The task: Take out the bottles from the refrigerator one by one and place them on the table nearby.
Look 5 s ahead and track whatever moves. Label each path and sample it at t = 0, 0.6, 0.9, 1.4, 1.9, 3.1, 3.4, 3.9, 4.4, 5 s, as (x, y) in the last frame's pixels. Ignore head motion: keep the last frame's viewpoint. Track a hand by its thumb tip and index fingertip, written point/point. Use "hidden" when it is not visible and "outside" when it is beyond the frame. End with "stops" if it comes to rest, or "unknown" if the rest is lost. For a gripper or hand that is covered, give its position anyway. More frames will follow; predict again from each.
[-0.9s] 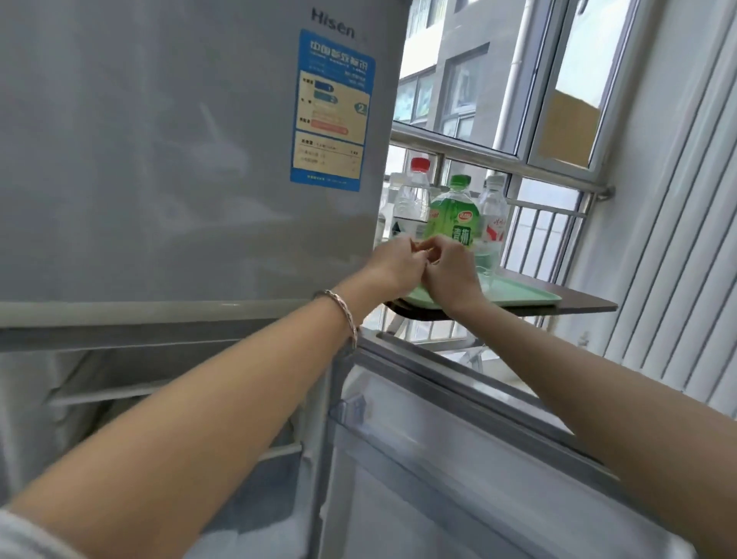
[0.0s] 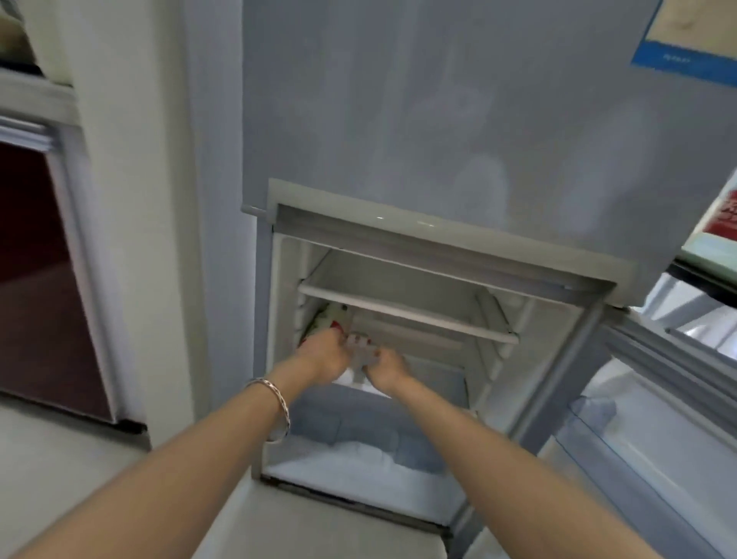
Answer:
clear water bottle with white cap and red-white label: (360, 353) (349, 353) (349, 354) (384, 366) (563, 292) outside outside stops
green grape tea bottle with white label: (329, 322) (330, 327) (326, 327) (321, 327) hidden hidden hidden (323, 334) (319, 328) (344, 336)
left hand: (354, 352)/(350, 360) (326, 351)/(326, 352) (322, 351)/(321, 351) (369, 379)/(368, 342) (653, 280)/(582, 231) outside (594, 257)/(553, 294) (327, 343)/(318, 358) (267, 360)/(258, 385) (335, 373)/(336, 361)
right hand: (361, 369)/(362, 367) (335, 354)/(367, 346) (333, 357)/(347, 351) (376, 349)/(386, 361) (638, 274)/(616, 292) outside (553, 287)/(553, 269) (325, 370)/(332, 358) (301, 358)/(331, 347) (352, 336)/(348, 320)

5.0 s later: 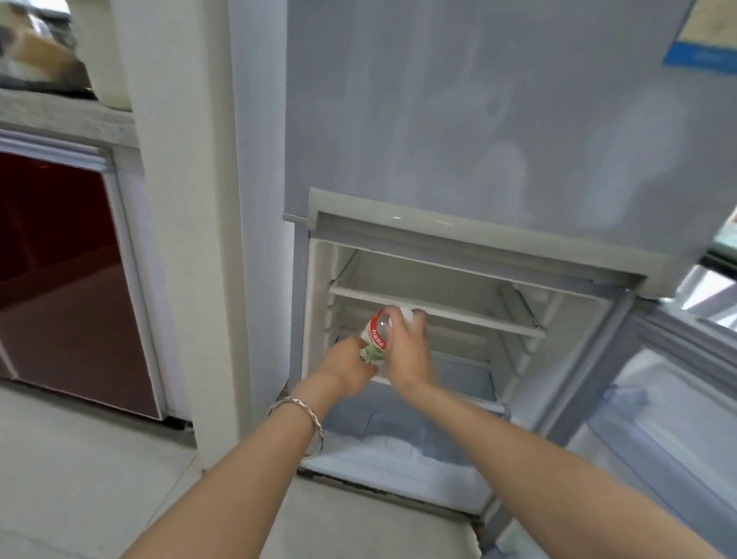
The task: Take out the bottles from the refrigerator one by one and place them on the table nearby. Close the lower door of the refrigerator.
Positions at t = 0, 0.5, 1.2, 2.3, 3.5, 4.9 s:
green grape tea bottle with white label: (380, 333) (475, 361) outside outside outside outside
gray lower refrigerator door: (651, 449) (651, 449) (651, 449) (651, 449) outside (423, 392)
left hand: (372, 368)/(371, 357) (516, 363)/(500, 333) outside outside outside/(725, 339) (428, 351)/(428, 258)
right hand: (386, 333)/(381, 318) (495, 263)/(494, 237) outside outside outside (444, 338)/(490, 267)

